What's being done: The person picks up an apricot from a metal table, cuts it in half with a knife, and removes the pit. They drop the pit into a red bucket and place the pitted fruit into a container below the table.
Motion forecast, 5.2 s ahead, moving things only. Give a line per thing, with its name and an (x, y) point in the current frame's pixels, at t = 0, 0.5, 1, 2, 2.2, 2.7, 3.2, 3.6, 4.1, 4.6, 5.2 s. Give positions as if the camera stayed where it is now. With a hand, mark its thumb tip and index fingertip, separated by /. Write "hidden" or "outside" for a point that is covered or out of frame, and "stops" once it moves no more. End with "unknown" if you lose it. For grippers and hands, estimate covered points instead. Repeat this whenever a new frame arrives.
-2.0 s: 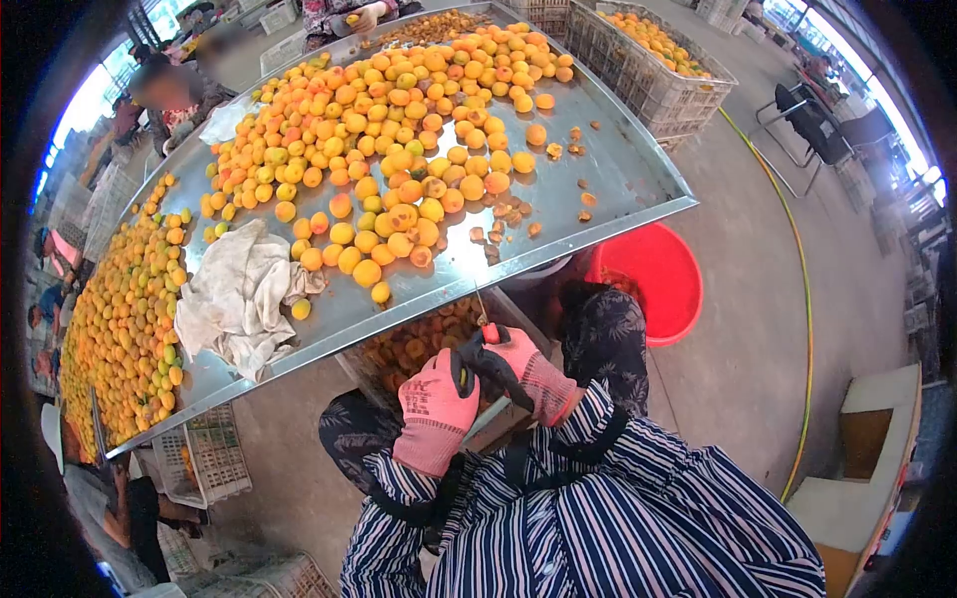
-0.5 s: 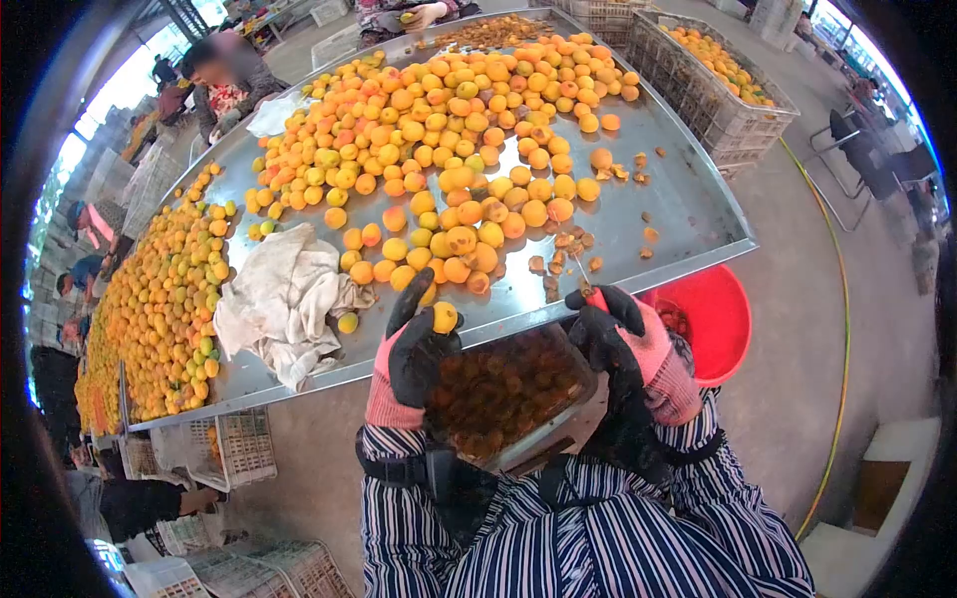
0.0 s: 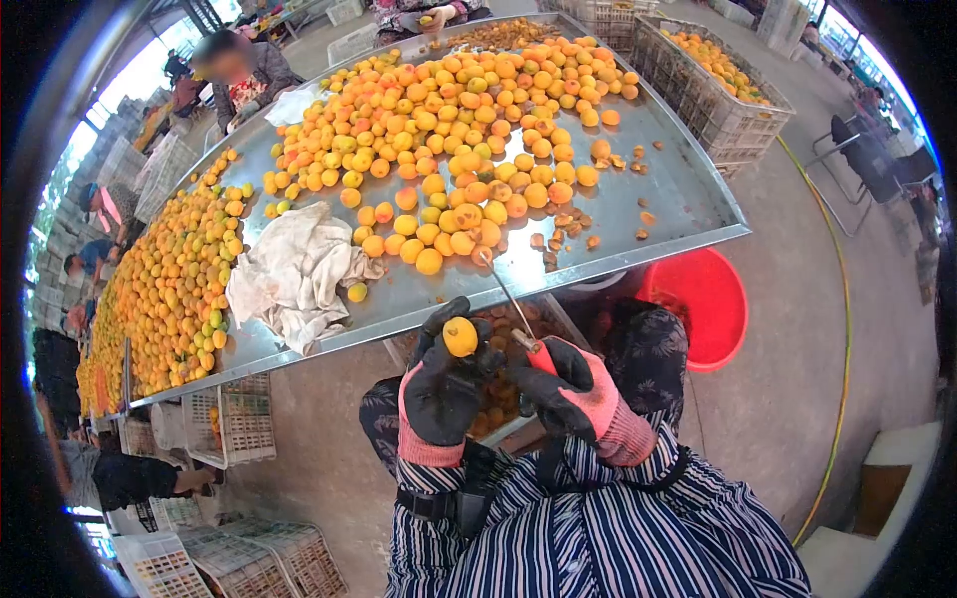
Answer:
red-handled pitting knife: (534, 347) (550, 315) (506, 336) (476, 394) (477, 390) (474, 391) (467, 402) (466, 393) (459, 399) stops
small yellow apricot: (459, 336) (465, 374) (466, 365) (420, 364) (426, 365) (423, 366) (404, 364) (404, 358) (397, 364) (397, 380) (407, 372)
left hand: (438, 341)/(460, 307) (463, 380)/(470, 344) (459, 368)/(461, 331) (403, 379)/(416, 327) (407, 380)/(422, 333) (410, 371)/(431, 332) (384, 375)/(411, 327) (381, 365)/(396, 327) (389, 373)/(383, 333) (371, 379)/(411, 345) (377, 378)/(423, 345)
right hand: (532, 376)/(522, 350) (532, 360)/(539, 318) (501, 385)/(493, 351) (505, 426)/(483, 394) (509, 419)/(489, 387) (498, 420)/(483, 390) (497, 427)/(484, 400) (492, 428)/(485, 389) (487, 429)/(477, 399) (484, 436)/(468, 396) (486, 441)/(477, 392)

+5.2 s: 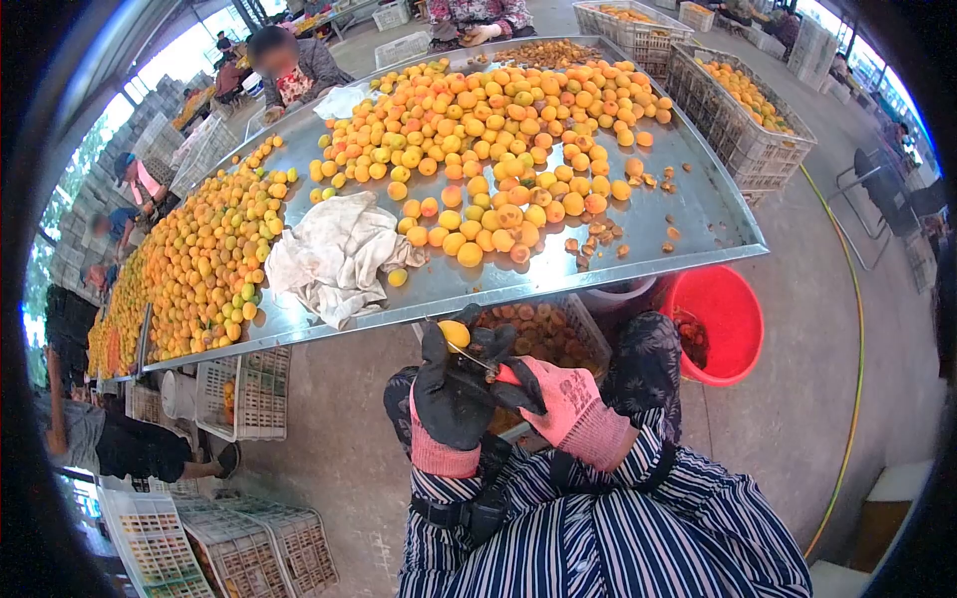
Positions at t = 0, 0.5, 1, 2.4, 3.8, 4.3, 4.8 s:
red-handled pitting knife: (496, 371) (495, 374) (511, 358) (568, 303) (644, 327) (657, 297) (650, 257)
small yellow apricot: (453, 335) (457, 337) (436, 323) (468, 348) (524, 309) (552, 282) (579, 243)
left hand: (426, 335)/(470, 312) (433, 329)/(468, 321) (432, 318)/(455, 304) (446, 337)/(481, 327) (504, 298)/(522, 278) (559, 285)/(555, 259) (579, 233)/(587, 226)
right hand: (518, 412)/(514, 364) (507, 407)/(498, 373) (522, 378)/(506, 370) (552, 323)/(547, 303) (601, 328)/(589, 298) (617, 300)/(605, 274) (619, 253)/(609, 242)

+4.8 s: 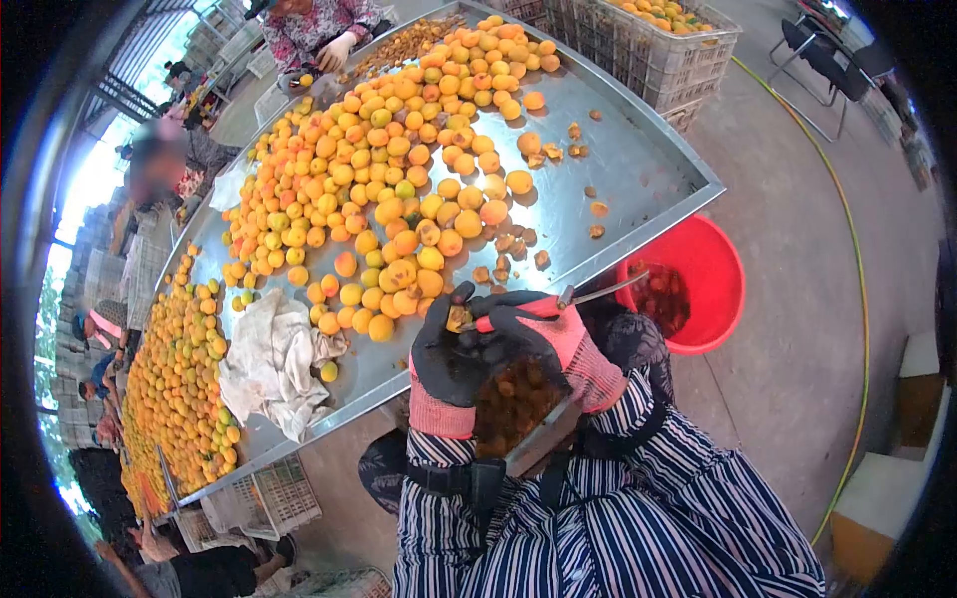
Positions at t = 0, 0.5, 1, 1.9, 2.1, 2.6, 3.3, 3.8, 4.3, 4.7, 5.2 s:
red-handled pitting knife: (550, 305) (560, 285) (543, 288) (535, 279) (536, 284) (545, 292) (527, 242) (537, 261) (522, 284) (525, 268) (538, 237)
small yellow apricot: (458, 318) (473, 302) (478, 303) (469, 312) (469, 311) (469, 304) (461, 307) (454, 310) (464, 324) (467, 323) (444, 288)
left hand: (451, 310)/(464, 287) (470, 299)/(465, 270) (467, 290)/(484, 277) (469, 302)/(477, 292) (459, 297)/(476, 285) (458, 282)/(476, 275) (474, 285)/(468, 277) (440, 289)/(471, 278) (480, 322)/(466, 283) (478, 305)/(488, 280) (438, 271)/(463, 274)
right hand: (504, 321)/(492, 304) (518, 298)/(507, 284) (503, 300)/(497, 291) (507, 295)/(487, 293) (500, 299)/(479, 296) (499, 302)/(485, 289) (497, 290)/(483, 274) (495, 293)/(480, 286) (487, 308)/(472, 296) (485, 300)/(477, 297) (488, 255)/(482, 231)

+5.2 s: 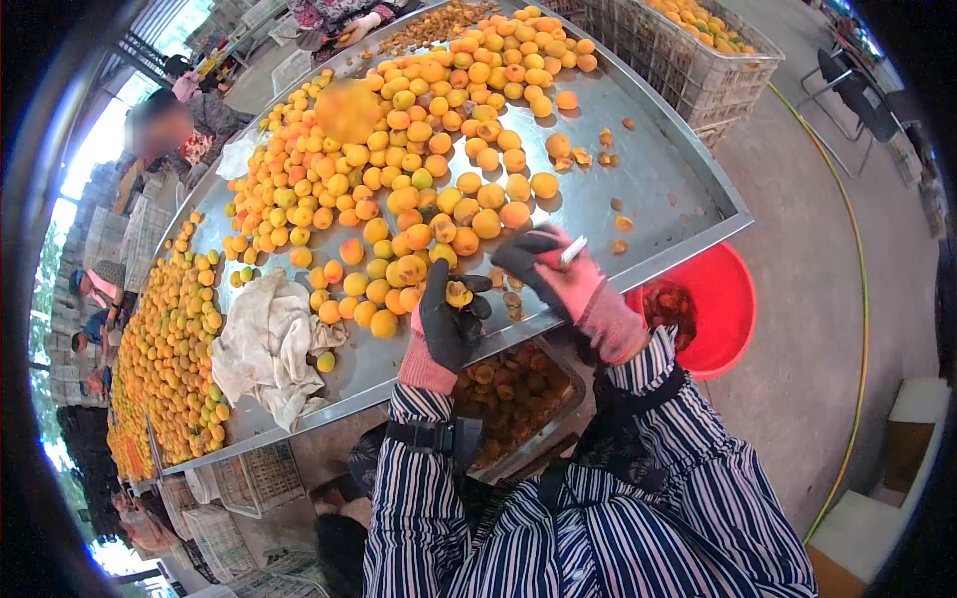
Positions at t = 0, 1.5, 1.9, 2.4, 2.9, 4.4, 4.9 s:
red-handled pitting knife: (565, 256) (465, 396) (438, 430) (447, 401) (426, 397) (586, 249) (585, 285)
small yellow apricot: (458, 295) (434, 418) (412, 441) (430, 437) hidden hidden hidden
left hand: (454, 277)/(479, 281) (417, 414)/(426, 401) (396, 441)/(408, 426) (407, 436)/(410, 419) (410, 435)/(423, 424) (372, 307)/(371, 295) (454, 292)/(417, 265)
right hand: (511, 269)/(506, 241) (434, 411)/(426, 384) (419, 442)/(411, 420) (419, 426)/(424, 395) (427, 422)/(433, 395) (574, 284)/(592, 248) (571, 312)/(587, 286)

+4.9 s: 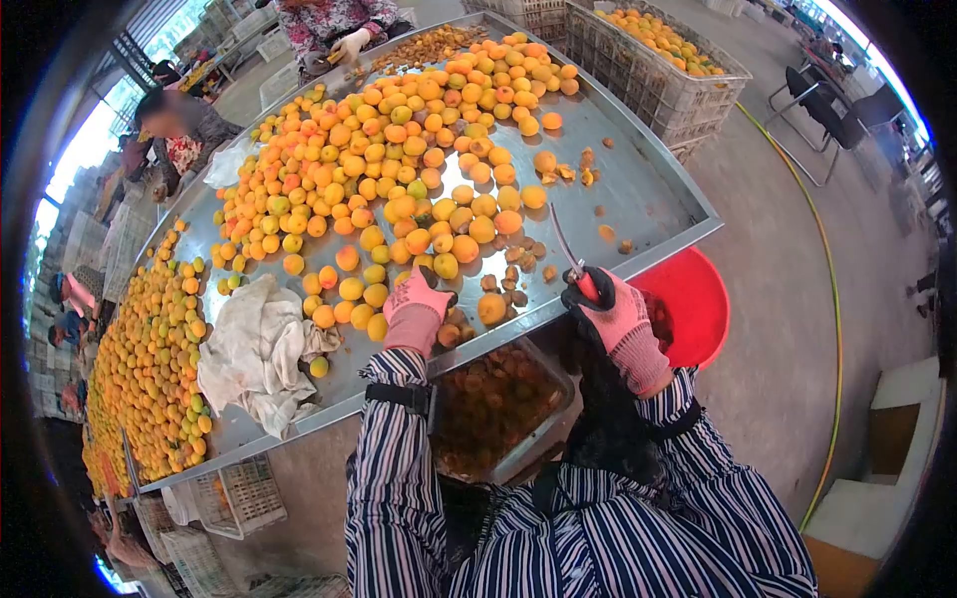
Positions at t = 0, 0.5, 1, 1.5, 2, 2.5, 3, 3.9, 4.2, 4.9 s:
red-handled pitting knife: (580, 277) (586, 306) (492, 409) (412, 533) (421, 498) (425, 509) (422, 512) (403, 511) stops
large orange apricot: hidden (430, 298) (377, 475) (380, 511) (392, 499) (351, 509) (352, 516) (334, 506) (352, 491) (343, 495)
left hand: (452, 293)/(414, 269) (417, 285)/(423, 283) (342, 487)/(360, 431) (372, 538)/(365, 473) (412, 521)/(397, 475) (334, 532)/(335, 466) (342, 540)/(340, 476) (307, 519)/(308, 472) (343, 508)/(344, 461) (303, 505)/(333, 454)
right hand: (569, 301)/(581, 278) (588, 331)/(598, 308) (520, 438)/(503, 399) (447, 558)/(425, 529) (454, 535)/(430, 505) (458, 535)/(433, 502) (449, 538)/(426, 514) (437, 538)/(425, 498) (439, 522)/(424, 490) (433, 536)/(423, 488)

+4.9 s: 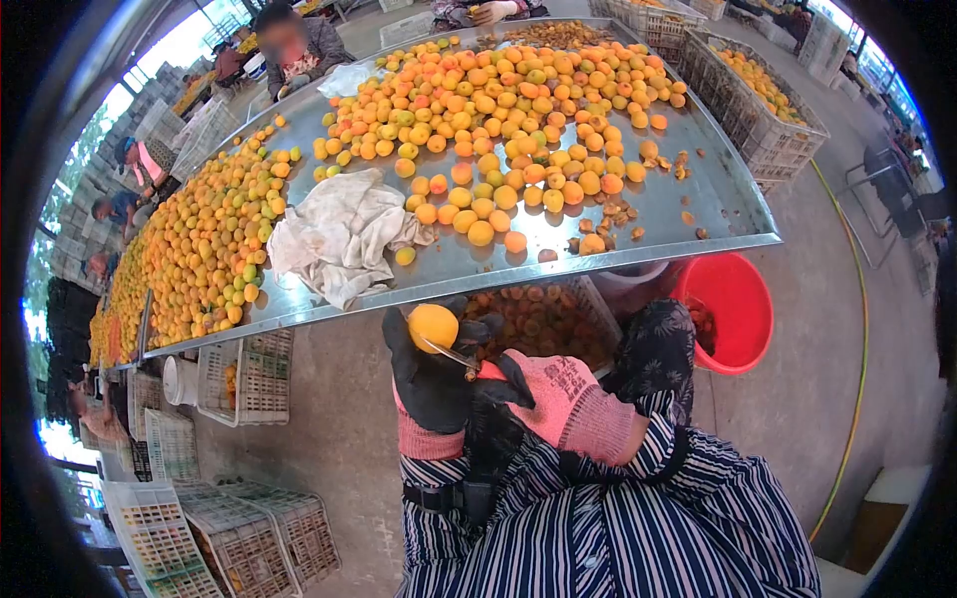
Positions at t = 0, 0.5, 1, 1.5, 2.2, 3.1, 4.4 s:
red-handled pitting knife: (478, 368) (479, 363) (553, 244) (548, 256) (535, 307) (542, 260) (628, 307)
large orange apricot: (432, 327) (445, 329) (514, 312) hidden hidden (463, 336) (518, 339)
left hand: (388, 321)/(438, 287) (406, 315)/(464, 293) (510, 308)/(513, 281) (525, 297)/(517, 289) (563, 365)/(565, 331) (469, 348)/(447, 303) (550, 338)/(529, 298)
right hand: (503, 403)/(506, 354) (502, 396)/(506, 346) (554, 294)/(571, 247) (538, 286)/(540, 268) (531, 349)/(532, 311) (546, 277)/(550, 258) (590, 327)/(571, 320)

